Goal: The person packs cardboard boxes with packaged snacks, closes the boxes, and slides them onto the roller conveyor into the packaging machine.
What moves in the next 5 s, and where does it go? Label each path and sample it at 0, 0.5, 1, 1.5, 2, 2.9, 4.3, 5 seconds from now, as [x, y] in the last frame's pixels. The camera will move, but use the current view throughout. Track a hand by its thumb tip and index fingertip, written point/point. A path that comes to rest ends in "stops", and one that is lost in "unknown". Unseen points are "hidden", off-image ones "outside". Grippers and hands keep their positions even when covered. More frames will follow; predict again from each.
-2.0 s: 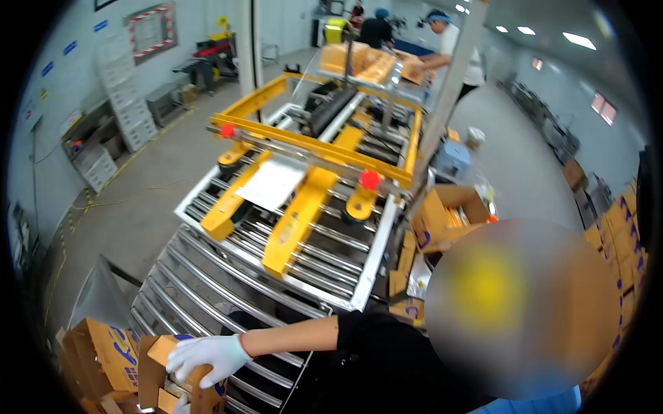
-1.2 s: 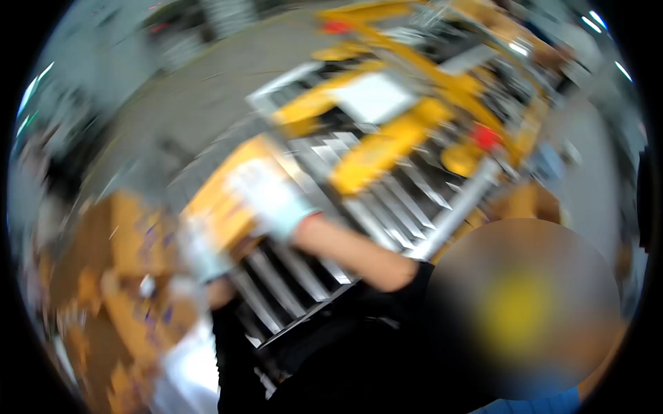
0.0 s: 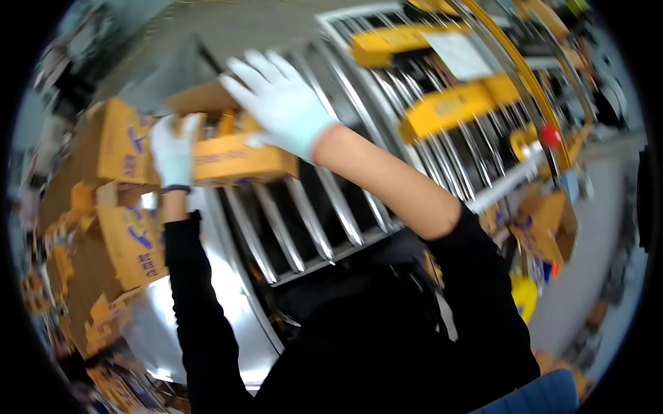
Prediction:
orange cardboard snack box: [233, 140] [377, 75] [417, 66] hidden hidden hidden hidden hidden
orange cardboard snack box: [117, 142] [117, 142] [108, 149] [132, 164] [142, 195] [287, 105] hidden hidden
orange cardboard snack box: [122, 246] [122, 246] [122, 246] [122, 246] [122, 246] [110, 255] [150, 182] [213, 143]
left hand: [192, 118]/[179, 119] [316, 121]/[319, 111] [128, 142]/[115, 139] [171, 207]/[166, 198] [200, 157]/[191, 153] [141, 237]/[128, 238] [208, 252]/[203, 214] [209, 132]/[204, 128]
right hand: [251, 137]/[237, 87] [333, 114]/[326, 65] [342, 130]/[326, 111] [267, 168]/[261, 105] [235, 176]/[218, 146] [300, 135]/[302, 73] [224, 152]/[205, 147] [294, 162]/[258, 111]

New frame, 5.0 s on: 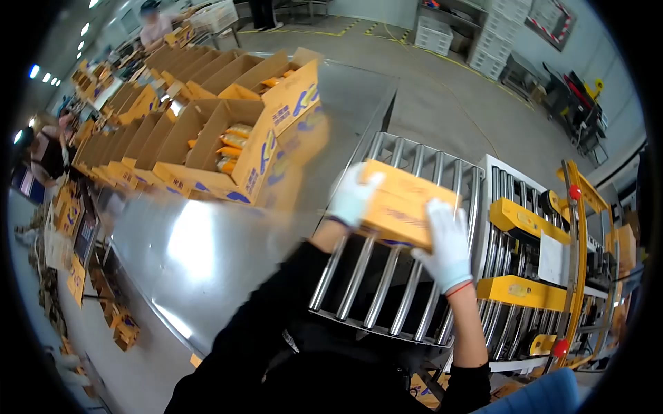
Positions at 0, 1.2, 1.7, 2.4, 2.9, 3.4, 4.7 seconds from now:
orange cardboard snack box: [406, 205] [546, 266] hidden hidden hidden hidden hidden
orange cardboard snack box: [236, 151] [373, 210] [494, 235] [544, 261] hidden hidden hidden
orange cardboard snack box: [282, 91] [282, 91] [282, 91] [408, 204] [414, 212] [481, 229] hidden
orange cardboard snack box: [236, 80] [236, 80] [236, 80] [236, 80] [236, 80] [312, 122] [491, 230]
left hand: [386, 181]/[379, 171] [364, 187]/[357, 168] [447, 229]/[444, 211] [370, 147]/[376, 159] [399, 175]/[394, 170] [286, 129]/[277, 115] [451, 216]/[444, 202]
right hand: [415, 252]/[429, 202] [399, 229]/[413, 183] [456, 246]/[492, 206] [406, 256]/[408, 236] [424, 262]/[448, 217] [434, 237]/[473, 205] [448, 247]/[476, 210]

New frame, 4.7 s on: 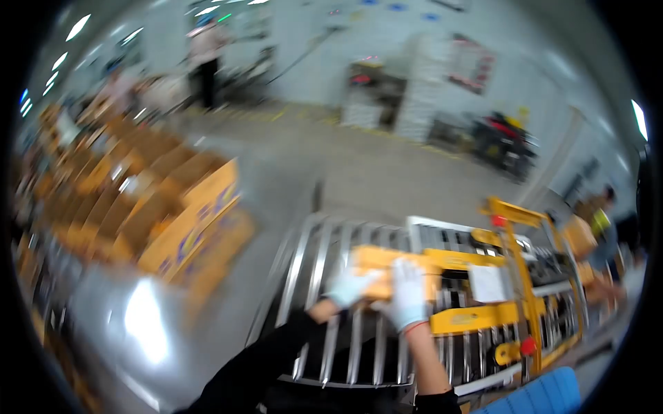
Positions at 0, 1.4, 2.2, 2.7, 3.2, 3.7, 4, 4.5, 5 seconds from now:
orange cardboard snack box: [164, 236] [256, 290] [459, 280] [487, 290] hidden hidden hidden hidden hidden
orange cardboard snack box: [205, 183] [205, 183] [219, 193] [294, 275] [313, 289] [423, 279] [438, 284] [468, 289] hidden
orange cardboard snack box: [122, 219] [122, 219] [122, 219] [122, 219] [122, 219] [122, 219] [122, 219] [138, 234] [258, 294]
left hand: [374, 274]/[368, 265] [241, 246]/[238, 243] [214, 190]/[208, 174] [228, 216]/[229, 209] [274, 253]/[267, 239] [377, 302]/[375, 294] [209, 256]/[199, 242] [132, 237]/[125, 233] [188, 262]/[191, 260]
right hand: [379, 301]/[397, 265] [283, 317]/[281, 280] [416, 286]/[422, 267] [303, 321]/[311, 294] [308, 283]/[323, 245] [375, 292]/[391, 261] [419, 287]/[419, 273] [311, 340]/[302, 330] [283, 344]/[277, 321]

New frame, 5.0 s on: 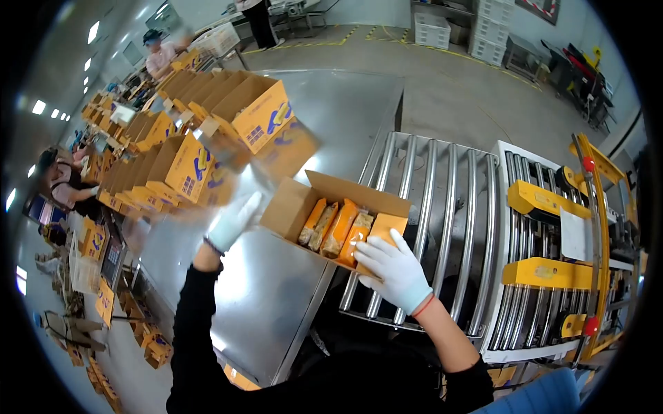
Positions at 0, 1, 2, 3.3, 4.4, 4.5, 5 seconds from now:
orange cardboard snack box: [337, 223] [536, 222] [567, 227] hidden hidden hidden hidden
orange cardboard snack box: [183, 169] [183, 169] [385, 208] [557, 227] hidden hidden hidden
orange cardboard snack box: [256, 112] [256, 112] [256, 112] [334, 176] [505, 213] [520, 218] [522, 224]
left hand: [256, 193]/[261, 190] [461, 235]/[462, 229] [374, 188]/[368, 189] [296, 199]/[294, 181] [475, 225]/[464, 197] [478, 251]/[476, 229] [286, 243]/[293, 239]
right hand: [361, 280]/[357, 254] [475, 224]/[488, 197] [403, 236]/[400, 207] [406, 245]/[426, 196] [475, 232]/[491, 189] [483, 228]/[498, 187] [358, 397]/[306, 356]

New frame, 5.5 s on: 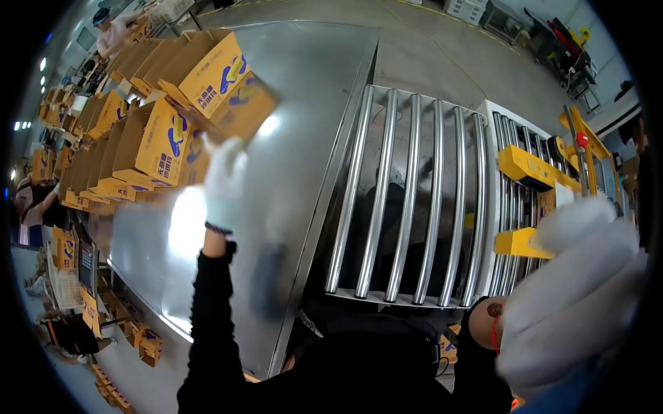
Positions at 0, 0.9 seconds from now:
orange cardboard snack box: [206, 75] [306, 150]
left hand: [243, 157]/[236, 142] [257, 212]/[259, 196]
right hand: [467, 342]/[437, 297] [396, 228]/[420, 170]

